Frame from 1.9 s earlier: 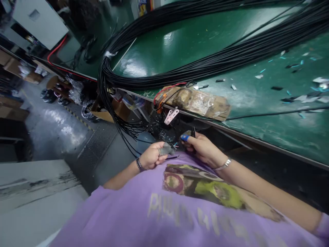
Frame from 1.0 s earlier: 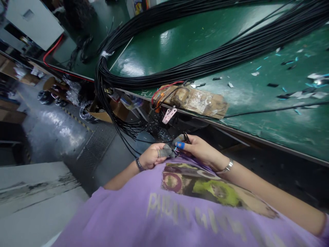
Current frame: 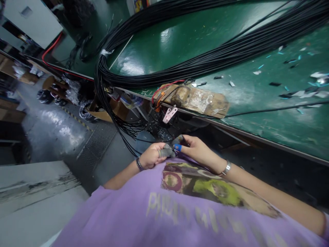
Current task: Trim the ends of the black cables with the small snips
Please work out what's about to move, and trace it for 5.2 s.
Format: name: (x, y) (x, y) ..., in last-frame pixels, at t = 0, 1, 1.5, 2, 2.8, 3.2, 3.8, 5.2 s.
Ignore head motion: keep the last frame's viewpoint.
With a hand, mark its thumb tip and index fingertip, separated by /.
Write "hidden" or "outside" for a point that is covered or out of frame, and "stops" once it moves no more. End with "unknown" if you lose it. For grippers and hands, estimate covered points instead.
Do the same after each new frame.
left hand: (176, 150)/(169, 154) (179, 148)/(168, 152) (182, 158)/(175, 155) (178, 153)/(169, 155) (177, 149)/(167, 153) (179, 156)/(168, 156) (175, 150)/(168, 153) (175, 147)/(167, 150)
right hand: (172, 147)/(176, 147) (181, 142)/(179, 141) (173, 149)/(180, 151) (174, 145)/(177, 150) (172, 150)/(176, 149) (169, 148)/(177, 152) (173, 146)/(174, 148) (178, 140)/(178, 141)

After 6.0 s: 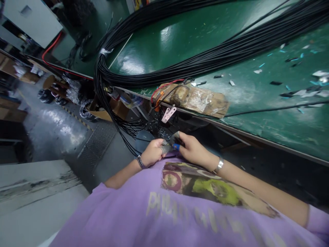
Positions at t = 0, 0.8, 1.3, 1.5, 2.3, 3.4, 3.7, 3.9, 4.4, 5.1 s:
small black snips: (179, 142) (187, 137) (182, 141) (179, 148) (180, 147) (188, 137) (185, 138) (181, 139) (185, 138) (187, 136)
left hand: (174, 149)/(167, 151) (174, 148)/(166, 151) (171, 150)/(167, 151) (173, 148)/(167, 152) (178, 155)/(170, 153) (174, 146)/(166, 149) (176, 147)/(168, 151) stops
right hand: (176, 147)/(175, 146) (176, 141)/(180, 141) (174, 146)/(177, 147) (175, 151)/(177, 152) (176, 152)/(176, 154) (177, 139)/(181, 143) (172, 145)/(175, 144) (169, 147)/(174, 145) (172, 149)/(175, 143) (175, 140)/(178, 142)

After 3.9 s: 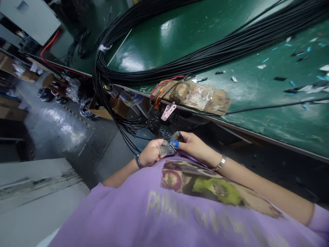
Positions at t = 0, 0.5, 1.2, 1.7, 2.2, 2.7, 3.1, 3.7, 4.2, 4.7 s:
small black snips: (181, 137) (185, 136) (187, 134) (183, 138) (184, 135) (187, 137) (191, 133) (186, 137) (188, 138) (182, 139)
left hand: (176, 147)/(167, 151) (176, 146)/(166, 151) (175, 146)/(166, 150) (174, 145)/(167, 150) (177, 151)/(168, 153) (174, 145)/(167, 150) (176, 148)/(168, 151) (171, 144)/(164, 149) (169, 142)/(164, 147) (172, 143)/(165, 148)
right hand: (169, 145)/(174, 143) (172, 147)/(174, 141) (174, 138)/(178, 140) (172, 144)/(177, 146) (172, 139)/(176, 141) (173, 145)/(179, 144) (175, 137)/(179, 136) (175, 144)/(174, 138) (179, 138)/(179, 137) (175, 143)/(173, 136)

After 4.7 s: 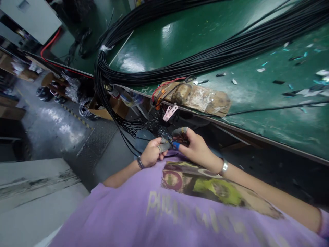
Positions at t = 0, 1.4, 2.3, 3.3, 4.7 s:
small black snips: (182, 140) (190, 137) (181, 146) (182, 143) (180, 148)
black cable with stripped end: (170, 143) (170, 144) (169, 144) (169, 145) (167, 154)
left hand: (173, 144)/(166, 148) (175, 146)/(169, 147) (179, 150)/(170, 149) (175, 148)/(167, 151) (168, 154)/(164, 155)
right hand: (176, 144)/(174, 137) (178, 137)/(180, 134) (179, 148)/(174, 148) (178, 146)/(171, 142) (172, 152)/(172, 155)

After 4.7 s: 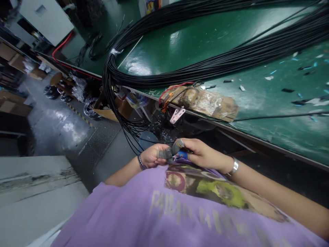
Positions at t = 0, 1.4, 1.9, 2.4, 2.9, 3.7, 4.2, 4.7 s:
small black snips: (186, 150) (190, 140) (187, 143) (190, 139) (196, 134) (186, 118) (187, 119) (190, 132)
black cable with stripped end: (172, 156) (177, 155) (176, 155) (176, 149) (168, 140) (166, 126) (169, 127) (168, 135)
left hand: (173, 156)/(169, 157) (177, 155)/(169, 156) (179, 154)/(170, 156) (173, 151)/(168, 153) (168, 142)/(164, 143) (166, 126)/(163, 127) (168, 126)/(166, 128) (167, 138)/(163, 137)
right hand: (177, 154)/(177, 157) (176, 153)/(181, 149) (177, 154)/(182, 150) (177, 147)/(183, 144) (188, 120)/(182, 136) (176, 112)/(180, 122) (177, 111)/(178, 121) (186, 117)/(179, 130)

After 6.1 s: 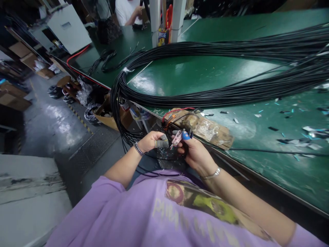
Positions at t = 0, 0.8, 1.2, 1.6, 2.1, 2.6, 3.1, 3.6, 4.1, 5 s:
small black snips: (188, 142) (188, 151) (186, 152) (186, 154) (188, 154) (188, 147) (187, 141) (187, 147) (195, 163) (198, 186)
black cable with stripped end: (170, 146) (173, 154) (172, 156) (171, 158) (173, 156) (168, 150) (168, 146) (170, 152) (162, 159) (189, 169)
left hand: (170, 146)/(166, 146) (170, 154)/(170, 152) (165, 154)/(165, 157) (174, 158)/(164, 160) (166, 155)/(168, 153) (168, 148)/(161, 148) (167, 147)/(162, 145) (168, 154)/(161, 151) (158, 159)/(154, 160) (180, 155)/(198, 167)
right hand: (180, 131)/(176, 139) (176, 151)/(181, 158) (175, 151)/(178, 158) (174, 156)/(176, 152) (178, 153)/(181, 159) (183, 136)/(176, 145) (180, 131)/(177, 140) (187, 134)/(178, 145) (185, 156)/(181, 156) (190, 196)/(177, 178)

